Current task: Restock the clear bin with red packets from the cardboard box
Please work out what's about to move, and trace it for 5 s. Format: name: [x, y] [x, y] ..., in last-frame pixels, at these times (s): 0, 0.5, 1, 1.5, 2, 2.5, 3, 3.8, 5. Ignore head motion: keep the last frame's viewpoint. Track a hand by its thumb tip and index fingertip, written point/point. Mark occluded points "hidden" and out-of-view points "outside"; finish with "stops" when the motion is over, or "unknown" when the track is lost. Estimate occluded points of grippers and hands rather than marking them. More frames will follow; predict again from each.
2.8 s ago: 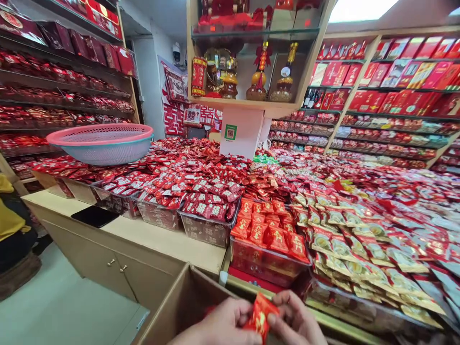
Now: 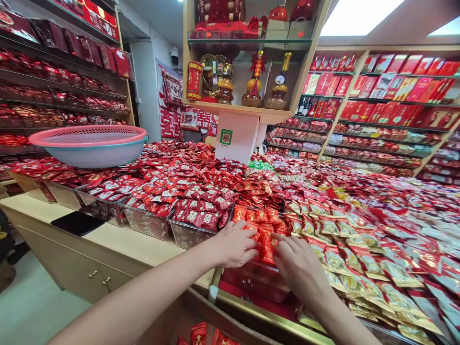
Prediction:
red packets with gold lettering: [269, 247] [260, 240] [271, 249] [271, 249] hidden hidden hidden hidden hidden
left hand: [258, 253]/[256, 250] [255, 255]/[253, 248] [241, 241]/[238, 240] [256, 249]/[261, 245] [252, 256]/[252, 244] [250, 254]/[252, 243] [247, 252]/[246, 245] [245, 248]/[248, 245] [249, 264]/[248, 241]
right hand: [276, 249]/[275, 254] [267, 248]/[263, 251] [285, 242]/[285, 245] [284, 243]/[284, 247] [273, 245]/[271, 248] [257, 251]/[263, 254] [262, 249]/[265, 253] [258, 249]/[263, 247] [267, 245]/[266, 248]

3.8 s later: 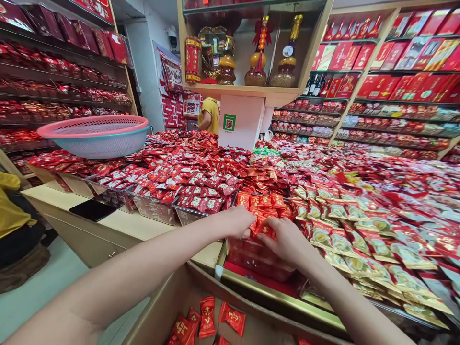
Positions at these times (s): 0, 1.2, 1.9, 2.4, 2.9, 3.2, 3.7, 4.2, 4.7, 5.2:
left hand: [247, 231]/[250, 229] [251, 246]/[250, 225] [254, 231]/[255, 226] [251, 235]/[255, 229] [238, 228]/[245, 219] [236, 231]/[242, 224] [238, 227]/[234, 231] [246, 242]/[253, 224] [248, 243]/[252, 227] [263, 253]/[265, 231]
right hand: [260, 232]/[265, 230] [269, 228]/[268, 231] [263, 232]/[259, 236] [267, 233]/[259, 233] [256, 235]/[252, 225] [249, 233]/[249, 221] [249, 239]/[248, 221] [248, 230]/[251, 223] [275, 225]/[271, 223] [290, 241]/[287, 237]

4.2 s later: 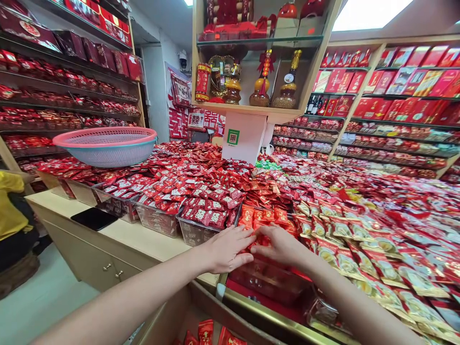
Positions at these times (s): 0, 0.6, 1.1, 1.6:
left hand: [252, 259]/[258, 240] [255, 261]/[257, 243] [270, 271]/[271, 247] [286, 256]/[279, 247]
right hand: [254, 246]/[256, 239] [281, 241]/[277, 240] [297, 260]/[294, 255] [298, 251]/[287, 239]

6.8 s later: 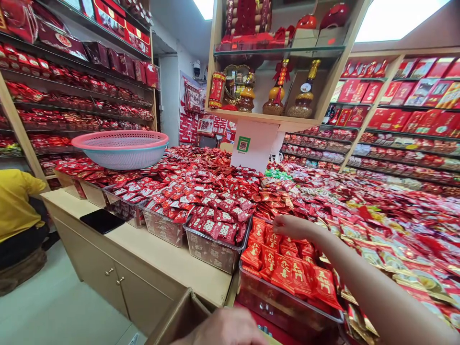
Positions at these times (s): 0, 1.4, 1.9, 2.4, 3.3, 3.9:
right hand: [273, 232]/[277, 234] [286, 235]/[281, 230] [290, 239]/[291, 239] [281, 230]/[282, 223] [277, 229]/[280, 223] [278, 230]/[275, 230]

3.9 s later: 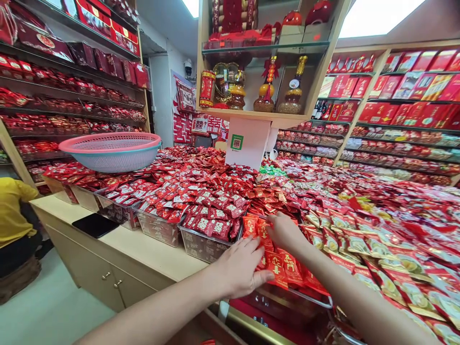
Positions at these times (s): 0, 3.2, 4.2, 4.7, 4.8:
left hand: [274, 275]/[266, 248] outside unknown
right hand: [270, 225]/[267, 225] outside unknown

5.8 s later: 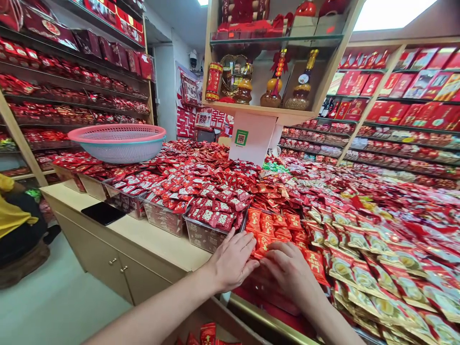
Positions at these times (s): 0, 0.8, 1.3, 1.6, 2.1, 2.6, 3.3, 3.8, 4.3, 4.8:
left hand: [259, 263]/[258, 242] [264, 327]/[276, 322] [244, 306]/[257, 306] [249, 314]/[259, 313] [278, 230]/[277, 230] [282, 231]/[280, 229] [277, 223]/[281, 217] [270, 224]/[268, 222] [265, 213]/[264, 215] [258, 220]/[262, 217]
right hand: [265, 258]/[264, 258] [272, 225]/[268, 218] [278, 224]/[274, 220] [281, 223]/[279, 225] [291, 222]/[290, 222] [299, 234]/[299, 235] [300, 234]/[297, 228] [289, 234]/[286, 228] [289, 236]/[287, 229] [299, 234]/[297, 230]

